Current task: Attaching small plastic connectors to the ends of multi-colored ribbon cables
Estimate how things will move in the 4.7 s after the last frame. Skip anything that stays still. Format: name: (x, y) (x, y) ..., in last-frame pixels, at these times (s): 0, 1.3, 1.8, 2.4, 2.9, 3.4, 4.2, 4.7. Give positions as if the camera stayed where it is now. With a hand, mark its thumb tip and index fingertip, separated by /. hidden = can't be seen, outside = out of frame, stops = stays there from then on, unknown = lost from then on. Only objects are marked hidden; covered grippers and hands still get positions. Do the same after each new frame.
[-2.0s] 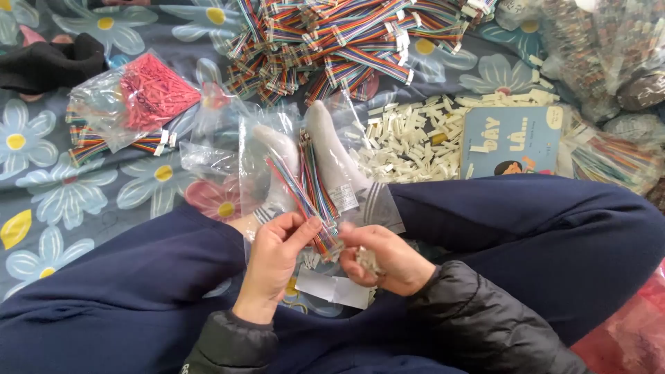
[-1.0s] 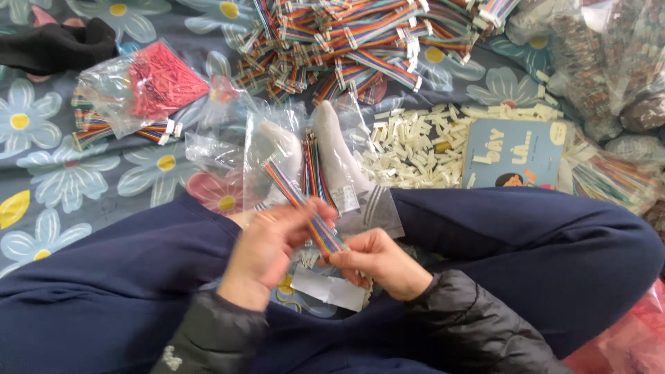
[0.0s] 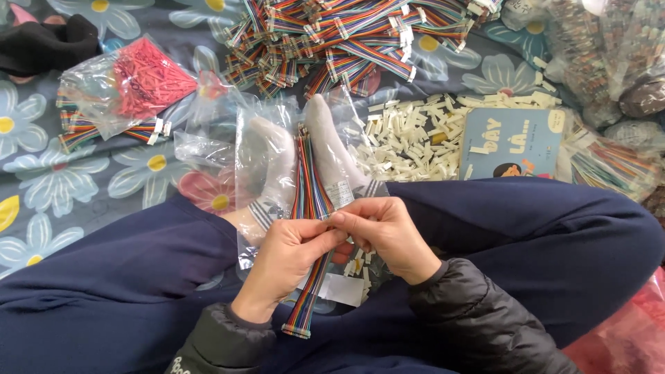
rainbow ribbon cable: (314, 278) (293, 272) (296, 275) (290, 273) (289, 277) (280, 273) stops
handful of white plastic connectors: hidden (359, 230) (360, 241) (366, 239) (367, 236) (376, 237) (371, 234) (369, 235)
left hand: (342, 232)/(351, 231) (327, 233)/(329, 242) (332, 239)/(335, 248) (330, 240)/(333, 246) (333, 251)/(334, 257) (328, 258)/(323, 270) (322, 257)/(321, 266) (321, 255)/(321, 264)
right hand: (338, 218)/(335, 220) (351, 214)/(333, 209) (338, 229)/(333, 230) (340, 239)/(329, 232) (335, 246)/(330, 231) (347, 248)/(341, 243) (341, 243)/(337, 238) (339, 245)/(338, 240)

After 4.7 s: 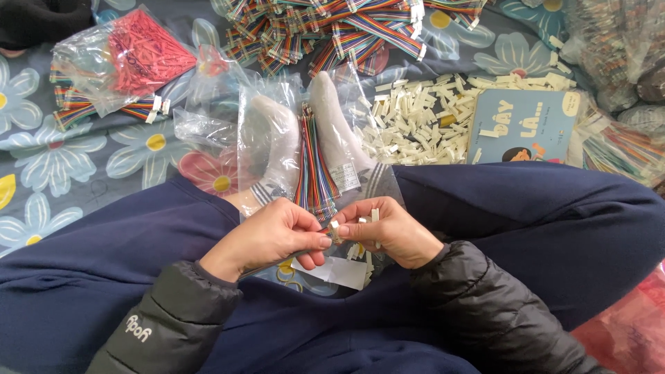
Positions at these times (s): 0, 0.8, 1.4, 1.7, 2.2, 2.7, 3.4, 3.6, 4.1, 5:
rainbow ribbon cable: (279, 260) (279, 251) (284, 242) (286, 234) (288, 233) (286, 236) (287, 235) (286, 236) (282, 240) (239, 181)
handful of white plastic connectors: (372, 222) (367, 222) (367, 216) (369, 217) (371, 216) (370, 216) (370, 217) (367, 217) (365, 216) (358, 225)
small white plastic connector: (335, 224) (335, 226) (337, 220) (339, 216) (341, 215) (341, 214) (339, 216) (337, 216) (330, 211) (223, 155)
left hand: (322, 243)/(323, 253) (316, 238)/(318, 257) (323, 238)/(326, 247) (327, 236)/(318, 224) (319, 235)/(309, 243) (326, 238)/(317, 245) (322, 234)/(318, 245) (323, 232)/(321, 245) (322, 231)/(324, 239) (327, 207)/(315, 210)
right hand: (342, 233)/(340, 227) (331, 234)/(333, 228) (337, 226)/(337, 223) (339, 220)/(339, 219) (342, 219)/(342, 218) (342, 218)/(341, 217) (339, 220)/(339, 217) (338, 221)/(336, 216) (334, 216)/(333, 214) (330, 221)/(327, 228)

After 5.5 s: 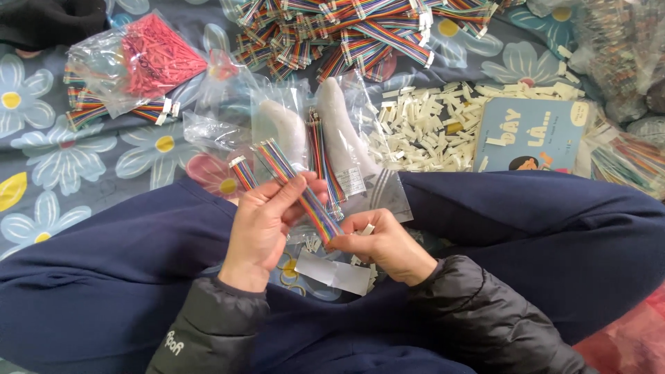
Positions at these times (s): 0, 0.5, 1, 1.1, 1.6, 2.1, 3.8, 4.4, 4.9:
rainbow ribbon cable: (299, 193) (311, 185) (294, 214) (306, 256) (325, 267) (317, 254) (310, 258) (298, 262) (307, 257)
handful of white plastic connectors: (367, 231) (369, 227) (381, 215) (385, 211) (387, 216) (384, 212) hidden (368, 215) (367, 231)
left hand: (304, 178)/(314, 173) (330, 221)/(347, 216) (268, 168)/(284, 166) (322, 199)/(329, 212) (351, 223)/(356, 234) (348, 224)/(355, 230) (332, 221)/(340, 225) (325, 231)/(334, 234) (342, 228)/(344, 235)
right hand: (333, 243)/(338, 246) (339, 241)/(346, 247) (337, 262)/(330, 262) (343, 214)/(339, 222) (348, 197)/(339, 211) (356, 204)/(350, 208) (460, 231)/(447, 279) (367, 194)/(346, 190) (345, 203)/(339, 210)

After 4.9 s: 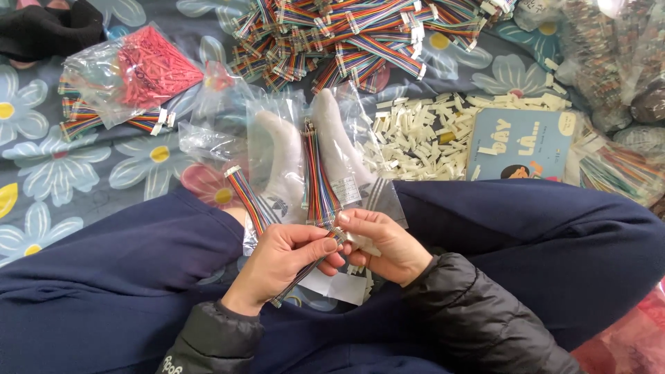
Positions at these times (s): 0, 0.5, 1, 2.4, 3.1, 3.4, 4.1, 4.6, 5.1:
rainbow ribbon cable: (302, 270) (294, 272) (286, 274) (282, 274) (283, 268) (285, 259) (285, 257) (283, 252) (283, 239)
handful of white plastic connectors: (363, 243) (363, 237) (362, 237) (361, 237) (356, 237) (363, 231) (360, 230) (362, 228) (366, 226)
small white plastic connector: hidden (338, 229) (330, 241) (333, 239) (334, 243) (337, 237) (337, 237) (339, 231) (341, 223)
left hand: (337, 241)/(340, 248) (329, 243)/(331, 251) (333, 259)/(333, 266) (321, 258)/(320, 266) (324, 257)/(325, 265) (319, 255)/(324, 268) (320, 252)/(323, 270) (324, 245)/(321, 258) (329, 244)/(317, 243)
right hand: (340, 216)/(335, 222) (337, 236)/(333, 232) (338, 251)/(333, 245) (341, 248)/(338, 243) (332, 249)/(334, 242) (336, 244)/(338, 238) (335, 244)/(338, 239) (336, 237)/(339, 234) (341, 228)/(341, 226)

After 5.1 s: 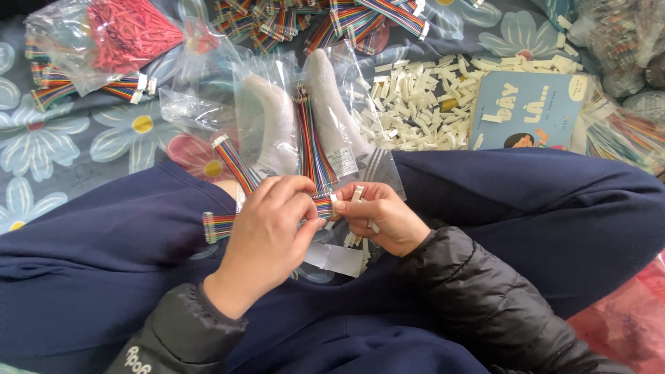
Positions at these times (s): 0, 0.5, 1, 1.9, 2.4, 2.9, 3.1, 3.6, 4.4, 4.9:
rainbow ribbon cable: (270, 217) (272, 227) (273, 239) (244, 171) stops
rainbow ribbon cable: hidden hidden hidden (310, 154) (311, 144) (312, 168) (289, 174) (282, 197) (315, 256) (296, 247)
handful of white plastic connectors: (361, 202) (359, 203) (355, 204) (355, 200) (356, 198) (349, 210) (349, 213) (341, 226) (372, 192) (365, 201)
small white plastic connector: (334, 199) (330, 203) (329, 204) (225, 131) stops
left hand: (321, 222)/(309, 221) (319, 215)/(309, 218) (318, 213)/(311, 221) (321, 197)/(315, 209) (331, 192)/(342, 205) (320, 183)/(331, 196) (285, 150)/(307, 160) (279, 153)/(292, 160) (345, 212)/(348, 217) (328, 199)/(334, 212)
right hand: (334, 205)/(334, 202) (333, 209)/(334, 206) (328, 208)/(328, 206) (335, 190)/(334, 206) (330, 206)/(331, 215) (325, 226)/(336, 235) (319, 230)/(337, 240) (325, 227)/(324, 241) (333, 191)/(328, 197) (364, 163)/(326, 167)

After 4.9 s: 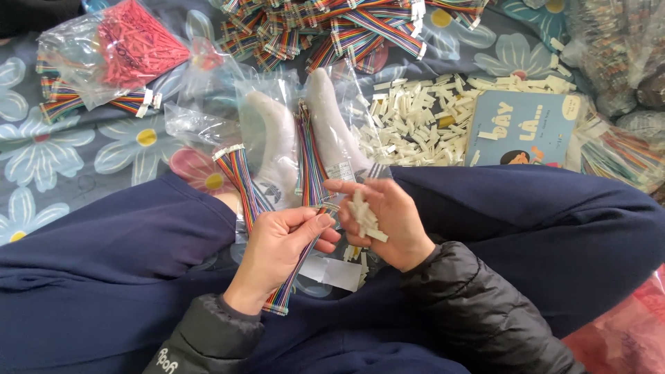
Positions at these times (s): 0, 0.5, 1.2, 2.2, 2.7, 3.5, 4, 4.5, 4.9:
rainbow ribbon cable: (296, 262) (291, 264) (288, 272) (274, 270) (270, 266) (270, 264) (273, 261) (268, 255) (268, 252)
handful of white plastic connectors: (365, 217) (361, 225) (360, 239) (369, 241) (365, 240) (355, 228) stops
small white plastic connector: hidden (336, 204) (335, 232) (329, 226) (329, 232) (327, 232) (328, 228) (321, 230) (321, 228)
left hand: (328, 215)/(334, 228) (330, 226)/(331, 239) (330, 243)/(332, 252) (319, 251)/(320, 258) (316, 252)/(316, 260) (312, 252)/(314, 259) (317, 248)/(317, 257) (316, 245)/(317, 258) (311, 245)/(311, 265)
right hand: (364, 181)/(327, 183) (346, 205)/(321, 193) (336, 223)/(322, 221) (340, 237)/(329, 227) (341, 242)/(330, 232) (336, 242)/(333, 237) (331, 235)/(332, 231) (323, 236)/(324, 231) (324, 235)/(324, 231)

